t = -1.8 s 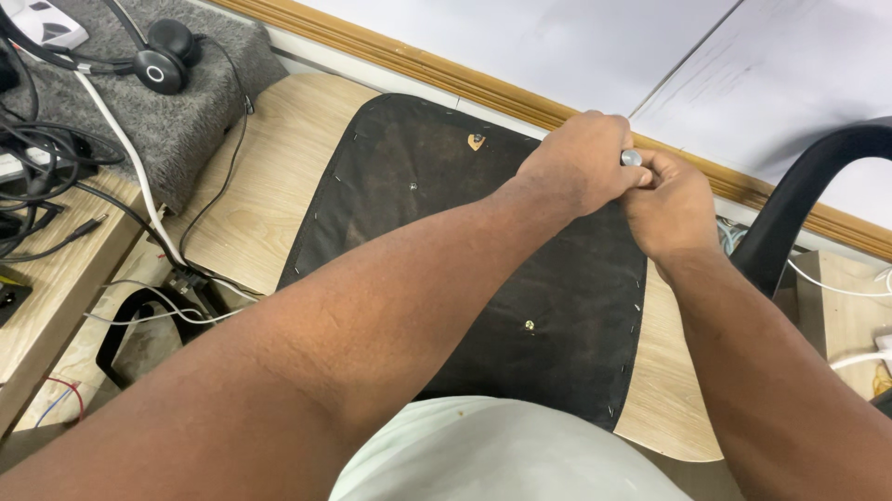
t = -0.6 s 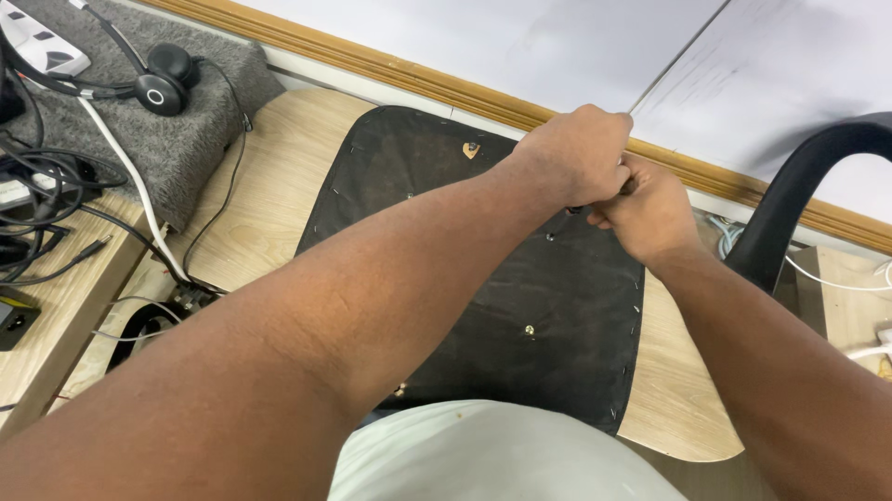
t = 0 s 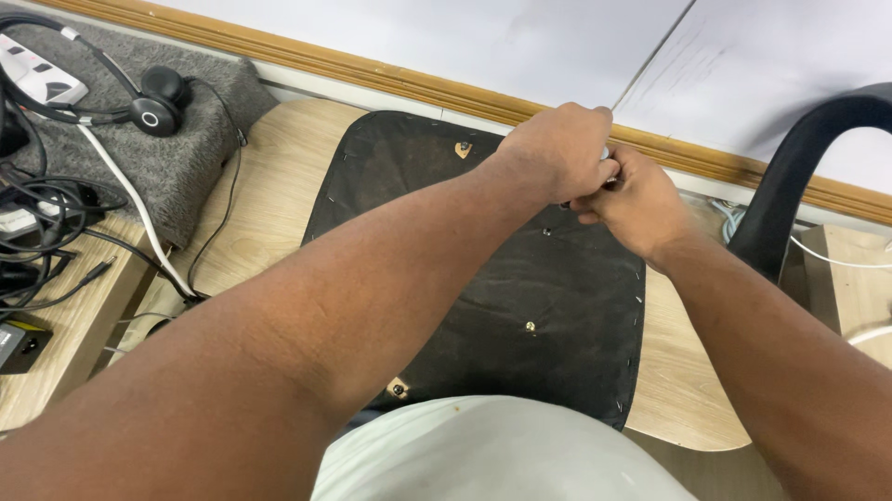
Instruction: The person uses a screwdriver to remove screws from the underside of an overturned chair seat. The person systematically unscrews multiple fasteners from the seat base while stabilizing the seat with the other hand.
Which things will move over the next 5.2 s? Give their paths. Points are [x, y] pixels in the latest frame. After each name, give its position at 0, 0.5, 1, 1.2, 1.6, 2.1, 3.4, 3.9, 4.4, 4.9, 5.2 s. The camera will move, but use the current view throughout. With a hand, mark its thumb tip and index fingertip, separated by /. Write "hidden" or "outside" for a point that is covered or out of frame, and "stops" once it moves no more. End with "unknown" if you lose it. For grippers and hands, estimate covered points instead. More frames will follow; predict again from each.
red and black screwdriver: [601, 167] [596, 174] [577, 171] [589, 182] [600, 186] [595, 242] [598, 218] [596, 219] [592, 221] [593, 268] [585, 244]
small dark screw: [546, 231] [542, 229] [545, 232] [548, 230] [554, 223] [545, 231] [544, 233] [547, 228] [547, 230] [547, 230] [590, 152]
left hand: [609, 170]/[587, 142] [605, 179]/[589, 148] [598, 196]/[568, 157] [564, 208]/[528, 185] [483, 256]/[502, 220] [482, 263]/[499, 214] [474, 258]/[462, 218] [463, 270]/[462, 237] [473, 286]/[469, 259] [520, 223]/[522, 216] [539, 149]/[534, 140]
right hand: [582, 189]/[582, 177] [577, 198]/[569, 176] [572, 192]/[566, 186] [570, 180]/[581, 172] [610, 179]/[615, 152] [598, 270]/[595, 243] [647, 126]/[644, 168] [636, 133]/[632, 175] [633, 138]/[629, 180] [587, 258]/[581, 257] [569, 259]/[563, 232]

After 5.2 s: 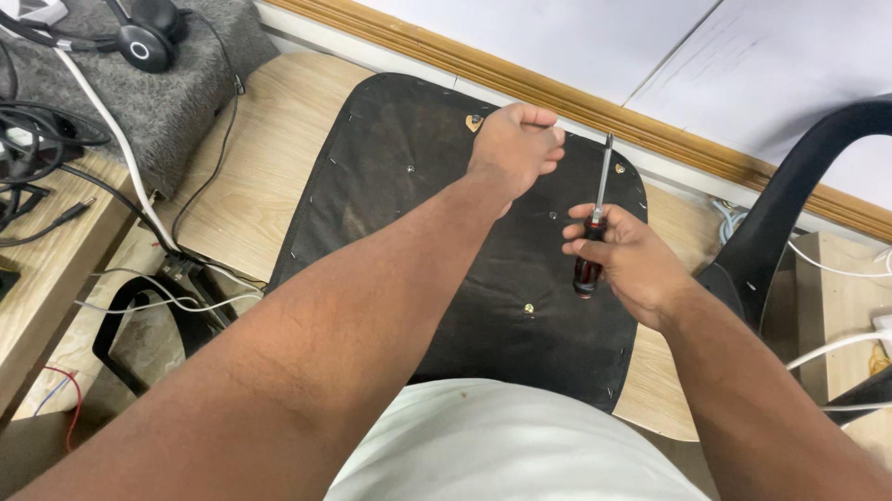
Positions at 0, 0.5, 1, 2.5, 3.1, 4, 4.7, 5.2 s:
red and black screwdriver: [594, 234] [576, 223] [557, 211] [579, 188] [576, 213] [572, 222] [556, 218] [559, 217]
small dark screw: [609, 141] hidden hidden [485, 184] hidden hidden [597, 151] [602, 144]
left hand: [559, 131]/[554, 122] [640, 129]/[634, 119] [617, 126]/[610, 108] [510, 274]/[506, 202] [492, 221]/[497, 211] [587, 162]/[583, 163] [605, 157]/[609, 151] [604, 141]/[608, 148]
right hand: [577, 247]/[572, 219] [573, 188]/[563, 177] [573, 171]/[563, 176] [601, 157]/[598, 153] [586, 193]/[583, 187] [576, 204]/[569, 198] [559, 195]/[558, 186] [562, 195]/[558, 191]

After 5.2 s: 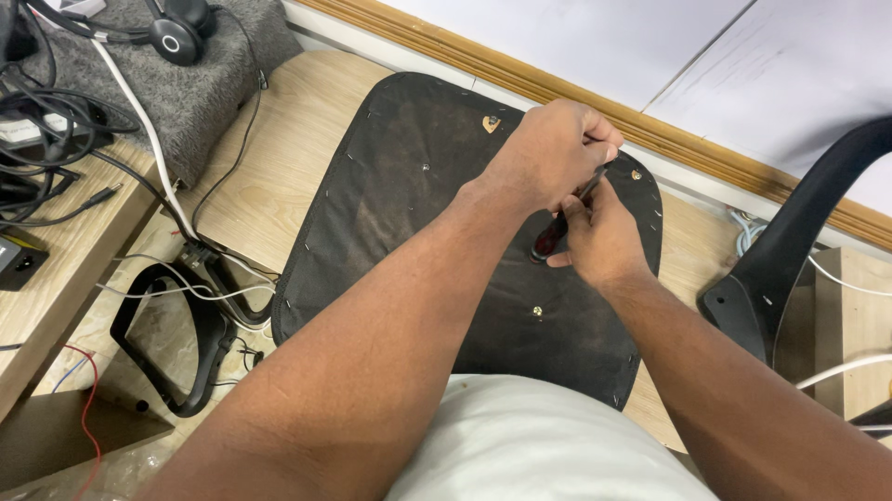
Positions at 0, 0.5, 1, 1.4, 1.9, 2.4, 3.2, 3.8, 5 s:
red and black screwdriver: [564, 217] [567, 219] [567, 223] [570, 215] [576, 216] [592, 200] [602, 208] [589, 227] [631, 151]
small dark screw: [609, 146] [614, 139] [628, 146] [627, 142] [633, 138] [657, 123] [652, 107] [597, 136] [557, 137]
left hand: [611, 142]/[614, 149] [624, 152]/[623, 152] [635, 161]/[624, 165] [632, 156]/[622, 165] [639, 149]/[630, 152] [650, 150]/[644, 121] [559, 218]/[548, 212] [538, 227]/[531, 228] [530, 229]/[524, 233]
right hand: [568, 195]/[564, 192] [567, 196]/[562, 192] [568, 198]/[560, 198] [547, 220]/[555, 224] [553, 223]/[554, 220] [571, 209]/[572, 211] [585, 211]/[585, 227] [577, 221]/[578, 248] [650, 158]/[670, 145]

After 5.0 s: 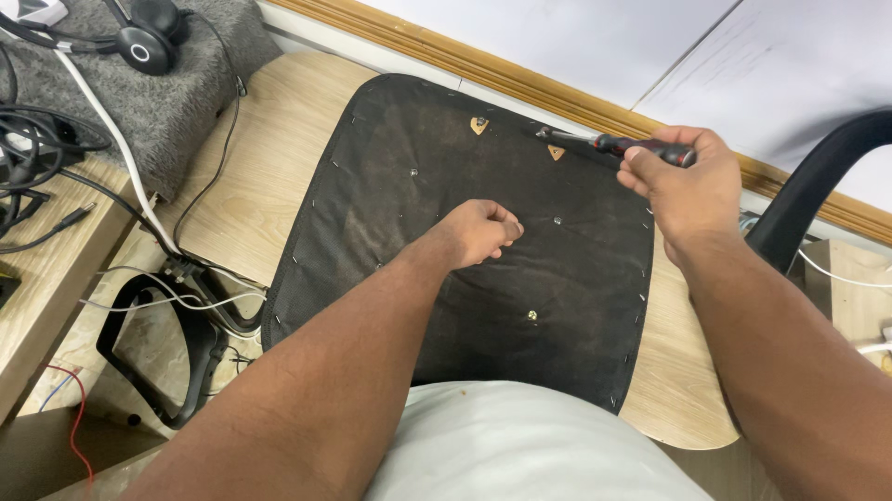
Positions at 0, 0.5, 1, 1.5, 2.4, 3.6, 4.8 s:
red and black screwdriver: [617, 146] [631, 124] [623, 123] [623, 124] [626, 120] [620, 115] [616, 116]
small dark screw: [542, 134] [561, 144] [558, 146] [558, 147] [562, 151] stops
left hand: [518, 228]/[512, 232] [518, 231]/[511, 234] [504, 261]/[505, 221] [497, 264]/[507, 224] [492, 262]/[505, 226] stops
right hand: [636, 153]/[656, 139] [657, 124]/[688, 97] [649, 119]/[676, 93] [650, 117]/[673, 93] [656, 105]/[673, 80] [648, 98]/[679, 80] [643, 94]/[669, 81]

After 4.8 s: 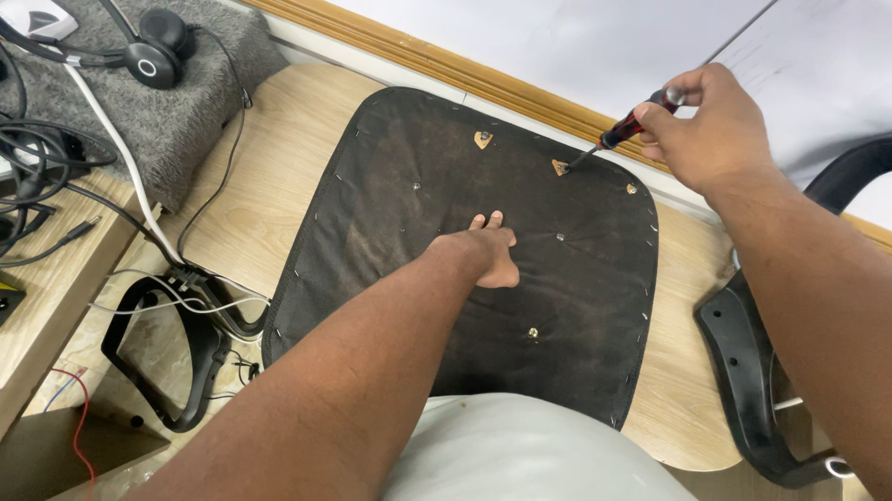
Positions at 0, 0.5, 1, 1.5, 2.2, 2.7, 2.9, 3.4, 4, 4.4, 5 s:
red and black screwdriver: [622, 131] [618, 129] [613, 126] [614, 128] [613, 126] [616, 124] [610, 125] [607, 135] [606, 135] [603, 130] [609, 147]
right hand: [650, 110]/[675, 97] [643, 110]/[663, 89] [634, 111]/[657, 85] [626, 118]/[644, 99] [634, 121]/[646, 94] [638, 111]/[650, 84] [623, 114]/[649, 90] [615, 128]/[635, 111] [620, 128]/[641, 116] [617, 123]/[627, 97] [620, 138]/[624, 134]

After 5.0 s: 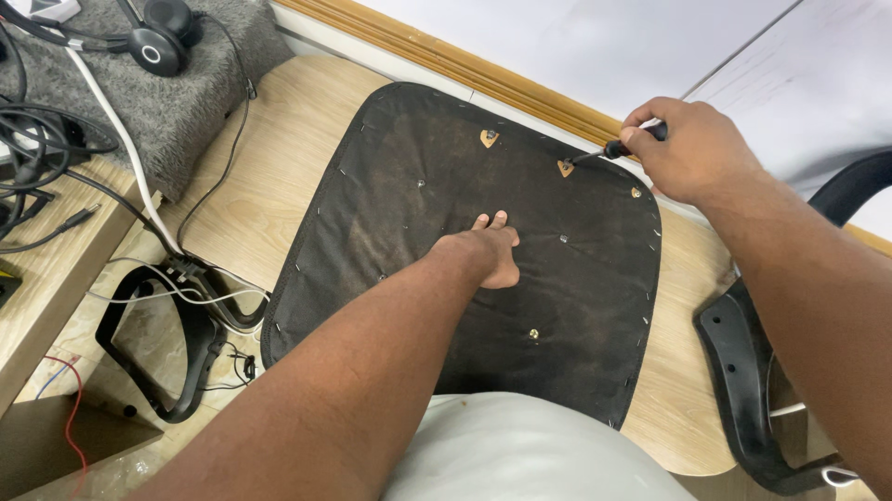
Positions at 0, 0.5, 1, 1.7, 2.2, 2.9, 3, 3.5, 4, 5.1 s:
red and black screwdriver: [619, 147] [620, 160] [617, 199] [606, 270] [612, 160] [611, 189] [606, 192] [596, 196] [641, 134] [628, 135]
right hand: [630, 139]/[634, 134] [633, 151]/[644, 150] [636, 193]/[630, 221] [624, 271]/[604, 307] [610, 196]/[609, 195] [619, 210]/[610, 223] [616, 217]/[613, 234] [607, 215]/[619, 210] [669, 126]/[685, 110] [657, 127]/[672, 109]

